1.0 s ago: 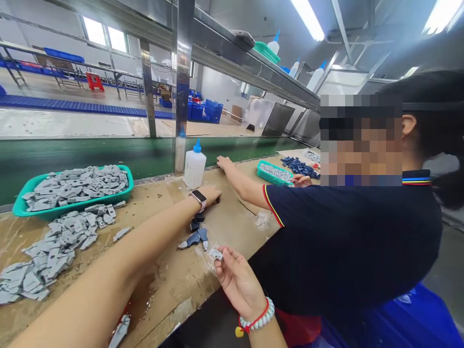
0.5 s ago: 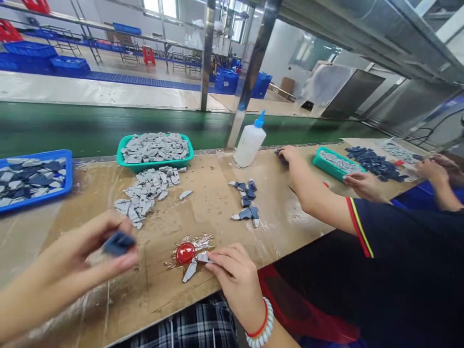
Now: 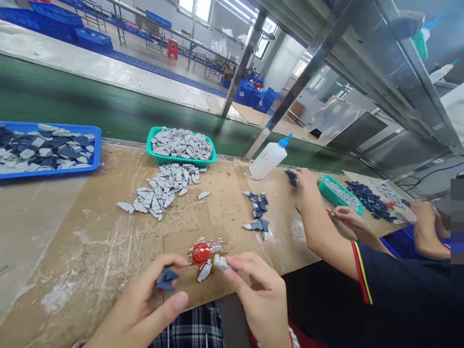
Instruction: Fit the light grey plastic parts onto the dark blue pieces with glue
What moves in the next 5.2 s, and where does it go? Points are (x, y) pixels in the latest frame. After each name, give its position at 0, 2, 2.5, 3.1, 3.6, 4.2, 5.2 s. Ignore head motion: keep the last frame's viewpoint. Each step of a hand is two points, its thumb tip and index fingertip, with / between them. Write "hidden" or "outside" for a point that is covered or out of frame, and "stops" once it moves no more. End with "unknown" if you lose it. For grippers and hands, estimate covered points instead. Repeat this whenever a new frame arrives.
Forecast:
light grey plastic part: (204, 195) (206, 192) (256, 253) (221, 259) (229, 244) (188, 284) hidden
dark blue plastic piece: hidden hidden (259, 193) (234, 178) (139, 276) (181, 278) hidden
right hand: (226, 268)/(223, 262) (204, 196)/(200, 196) (252, 260)/(250, 248) (223, 264)/(217, 263) (237, 248)/(229, 244) (200, 290)/(192, 288) (193, 188)/(194, 189)

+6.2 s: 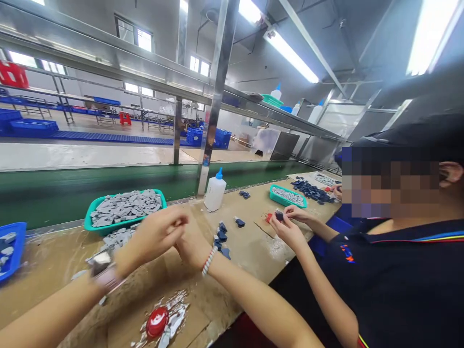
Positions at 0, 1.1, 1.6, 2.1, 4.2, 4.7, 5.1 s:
light grey plastic part: hidden (181, 324) (176, 325) (178, 315) hidden hidden hidden
light grey plastic part: hidden (147, 241) (147, 241) (147, 241) (156, 249) (189, 310) (180, 315)
dark blue plastic piece: (219, 263) (219, 263) (219, 263) (219, 263) (219, 263) (223, 255) (172, 254)
right hand: (169, 243)/(169, 245) (190, 329)/(181, 328) (184, 334)/(177, 336) (182, 317)/(180, 318) (160, 253)/(156, 249) (193, 321)/(189, 325) (187, 321)/(181, 334)

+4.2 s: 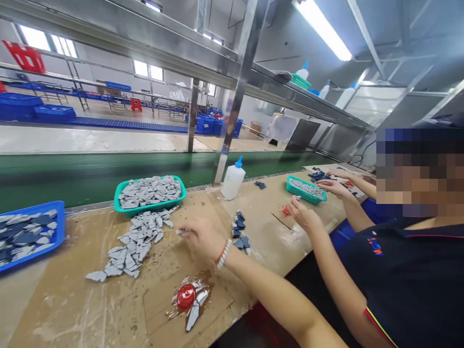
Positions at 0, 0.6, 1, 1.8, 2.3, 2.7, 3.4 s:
light grey plastic part: (181, 232) (217, 290) (208, 294) (185, 318) outside outside outside
dark blue plastic piece: (239, 244) (243, 241) (196, 237) outside outside outside outside
right hand: (183, 236)/(178, 232) (219, 300)/(216, 303) (213, 299)/(208, 310) (198, 317)/(192, 315) outside outside outside

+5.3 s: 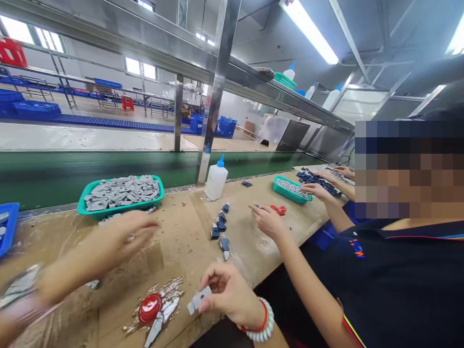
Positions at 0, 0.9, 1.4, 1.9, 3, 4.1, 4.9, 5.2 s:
light grey plastic part: (199, 301) (177, 298) (160, 315) (161, 308) outside hidden hidden hidden
dark blue plastic piece: (215, 233) (155, 228) (131, 277) outside outside hidden hidden hidden
left hand: (175, 235)/(179, 233) (153, 229)/(166, 219) unknown
right hand: (193, 312)/(198, 294) (186, 304)/(182, 300) (175, 325)/(168, 329) (179, 305)/(175, 308) outside unknown

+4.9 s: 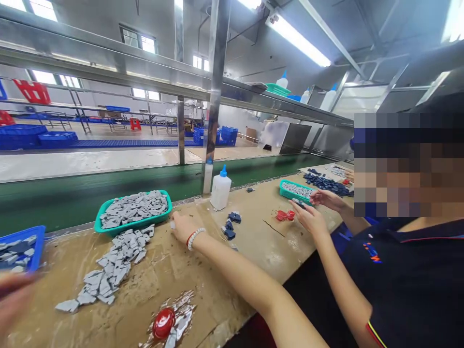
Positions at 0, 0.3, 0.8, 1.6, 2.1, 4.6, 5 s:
light grey plastic part: hidden (205, 284) (253, 289) (184, 327) (189, 313) hidden hidden
dark blue plastic piece: (235, 259) (235, 259) hidden hidden outside hidden hidden
light grey plastic part: hidden hidden hidden hidden hidden (153, 250) (188, 307)

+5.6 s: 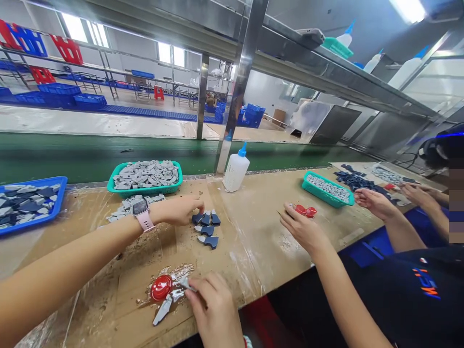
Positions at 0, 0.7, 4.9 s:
light grey plastic part: (186, 283) (199, 279) hidden
dark blue plastic piece: (197, 218) (165, 217) hidden
left hand: (194, 218)/(202, 214) (172, 224)/(174, 215) unknown
right hand: (191, 287)/(183, 286) (204, 286)/(204, 276) (195, 296)/(191, 289)

